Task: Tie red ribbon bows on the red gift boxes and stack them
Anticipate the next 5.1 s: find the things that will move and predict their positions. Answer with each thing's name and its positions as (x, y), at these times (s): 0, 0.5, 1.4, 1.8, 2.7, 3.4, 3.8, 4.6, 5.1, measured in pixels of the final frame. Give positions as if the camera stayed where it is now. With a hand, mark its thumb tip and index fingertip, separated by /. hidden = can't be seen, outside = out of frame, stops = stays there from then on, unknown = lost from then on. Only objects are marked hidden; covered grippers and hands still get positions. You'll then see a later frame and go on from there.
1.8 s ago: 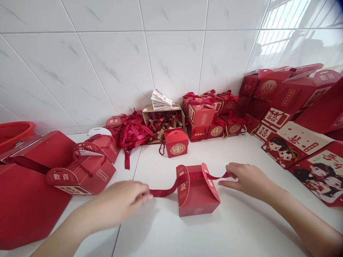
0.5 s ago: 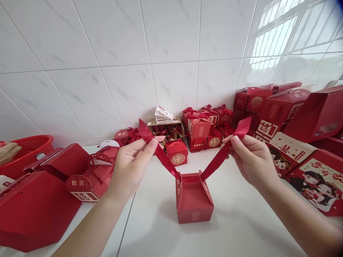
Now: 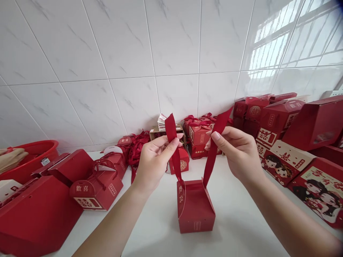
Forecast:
red gift box with gold-lettered flaps: (195, 208) (188, 197) (184, 195) (185, 194) (186, 193) (188, 192) (186, 194) (190, 208) (185, 209)
red satin ribbon: (209, 166) (203, 163) (180, 155) (182, 149) (184, 179) (186, 181) (184, 184) (188, 190) (186, 195)
left hand: (178, 140)/(180, 135) (168, 129)/(176, 127) (175, 149)/(175, 138) (168, 150)/(170, 137) (176, 179)/(175, 168) (180, 181)/(171, 183) (165, 189)/(164, 194) (180, 197)/(193, 188) (179, 190)/(183, 199)
right hand: (213, 135)/(212, 140) (211, 125)/(211, 131) (191, 154)/(181, 156) (199, 152)/(190, 150) (191, 197)/(185, 167) (191, 183)/(196, 170) (207, 191)/(217, 194) (186, 196)/(188, 200) (198, 200)/(200, 199)

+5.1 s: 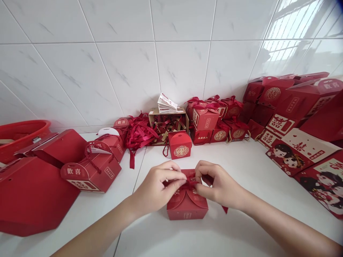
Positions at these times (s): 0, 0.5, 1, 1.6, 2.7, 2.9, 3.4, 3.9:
red gift box with gold-lettered flaps: (187, 198) (187, 201) (184, 195) (253, 109) (224, 117) stops
red satin ribbon: (190, 183) (185, 187) (183, 179) (266, 93) (224, 106) stops
red gift box with rope handle: (180, 145) (180, 145) (180, 145) (180, 145) (180, 145) (180, 145) (176, 151) (169, 177)
left hand: (181, 178)/(186, 187) (175, 179)/(166, 191) (170, 170)/(167, 178) (165, 169)/(165, 160) (167, 172)/(169, 163) (158, 166)/(161, 163) (150, 158)/(151, 148) (149, 158)/(148, 148)
right hand: (202, 189)/(204, 188) (210, 193)/(213, 193) (206, 197)/(204, 187) (247, 111)/(273, 98) (210, 117)/(231, 103) (187, 130)/(191, 115) (178, 150)/(179, 141) (182, 181)/(185, 174)

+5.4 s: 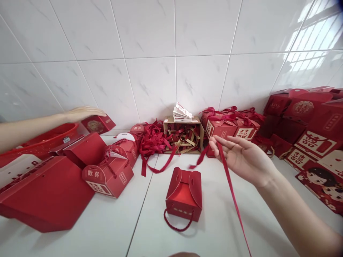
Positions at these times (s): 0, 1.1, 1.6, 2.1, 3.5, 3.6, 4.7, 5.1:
red gift box with rope handle: (184, 194) (184, 194) (184, 194) (188, 193) (190, 194) (190, 193) (192, 201) (191, 200)
red satin ribbon: (226, 170) (244, 248) (220, 207) (221, 205) (216, 200) (216, 199) (214, 207) (214, 208)
left hand: (165, 191)/(185, 199) outside/(229, 239) (186, 199)/(193, 196) (181, 191)/(188, 185) (184, 193)/(195, 187) (184, 194)/(196, 187) (189, 182)/(195, 191) (184, 182)/(187, 192)
right hand: (226, 140)/(215, 136) (223, 230)/(204, 226) (209, 187)/(224, 197) (214, 180)/(223, 191) (201, 176)/(207, 178) (200, 176)/(203, 175) (193, 194)/(190, 181) (191, 193)/(189, 182)

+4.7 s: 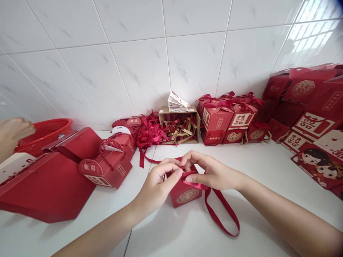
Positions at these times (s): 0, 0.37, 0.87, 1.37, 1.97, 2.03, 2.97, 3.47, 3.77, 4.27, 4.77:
red gift box with rope handle: (185, 187) (183, 187) (184, 184) (196, 197) (202, 204) (204, 204) (209, 209) (209, 221) (209, 222) (201, 214) (194, 207)
red satin ribbon: (206, 191) (206, 192) (192, 194) (222, 177) (215, 189) (217, 190) (219, 198) (212, 205) (211, 204) (199, 197) (190, 191)
left hand: (182, 170)/(188, 178) (177, 170)/(180, 179) (173, 167)/(174, 160) (177, 170)/(179, 165) (182, 183)/(183, 173) (184, 184)/(184, 175) (200, 184)/(192, 189) (179, 204)/(165, 217) (180, 194)/(169, 208) (172, 191)/(171, 194) (164, 188)/(155, 202)
right hand: (186, 181)/(183, 169) (183, 180)/(182, 170) (220, 150)/(216, 154) (216, 153)/(216, 164) (190, 175)/(199, 180) (190, 176)/(199, 181) (231, 199)/(230, 194) (219, 194)/(216, 175) (233, 211)/(241, 216) (228, 200)/(222, 187) (226, 184)/(229, 192)

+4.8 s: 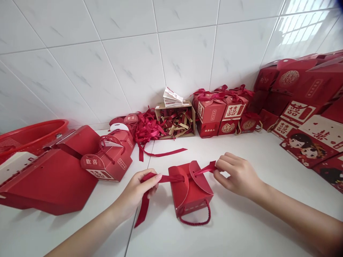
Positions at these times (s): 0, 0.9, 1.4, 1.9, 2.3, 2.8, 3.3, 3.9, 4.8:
red gift box with rope handle: (190, 188) (189, 188) (188, 189) (189, 189) (189, 188) (189, 188) (187, 195) (179, 211) (190, 219)
red satin ribbon: (186, 176) (186, 177) (185, 179) (186, 177) (186, 177) (186, 175) (184, 178) (179, 185) (186, 120)
left hand: (162, 174)/(155, 187) (157, 180)/(148, 194) (162, 184)/(148, 198) (156, 183)/(150, 186) (160, 212)/(164, 187) (140, 172)/(140, 168) (130, 150)/(138, 150) (152, 101)/(168, 111) (194, 129)/(192, 144)
right hand: (218, 168)/(221, 175) (215, 174)/(217, 172) (219, 174)/(222, 182) (215, 180)/(208, 182) (209, 184)/(202, 179) (228, 150)/(230, 156) (238, 127)/(236, 131) (208, 100)/(205, 107) (196, 122)/(190, 133)

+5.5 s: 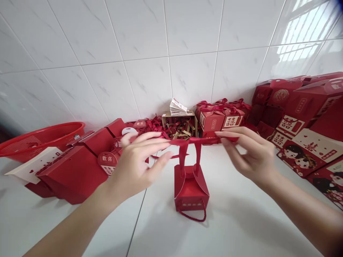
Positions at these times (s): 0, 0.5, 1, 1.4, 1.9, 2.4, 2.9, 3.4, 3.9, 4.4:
red gift box with rope handle: (191, 189) (191, 188) (189, 186) (193, 186) (191, 189) (188, 188) (188, 186) (185, 181) (190, 173) (280, 95)
red satin ribbon: (191, 141) (190, 179) (188, 177) (193, 177) (192, 168) (192, 171) (189, 176) (186, 171) (191, 164) (292, 82)
left hand: (168, 153)/(170, 151) (150, 190)/(147, 195) (177, 175)/(169, 182) (173, 189)/(173, 194) (184, 171)/(192, 166) (186, 169)/(194, 176) (179, 171)/(174, 180) (176, 159)/(173, 164) (179, 157)/(180, 153) (180, 159)/(182, 152)
right hand: (225, 142)/(221, 143) (233, 173)/(232, 166) (203, 173)/(211, 175) (213, 166)/(215, 174) (189, 171)/(194, 173) (196, 176)/(198, 175) (206, 170)/(209, 173) (205, 181)/(209, 186) (198, 193)/(201, 159) (263, 104)/(311, 88)

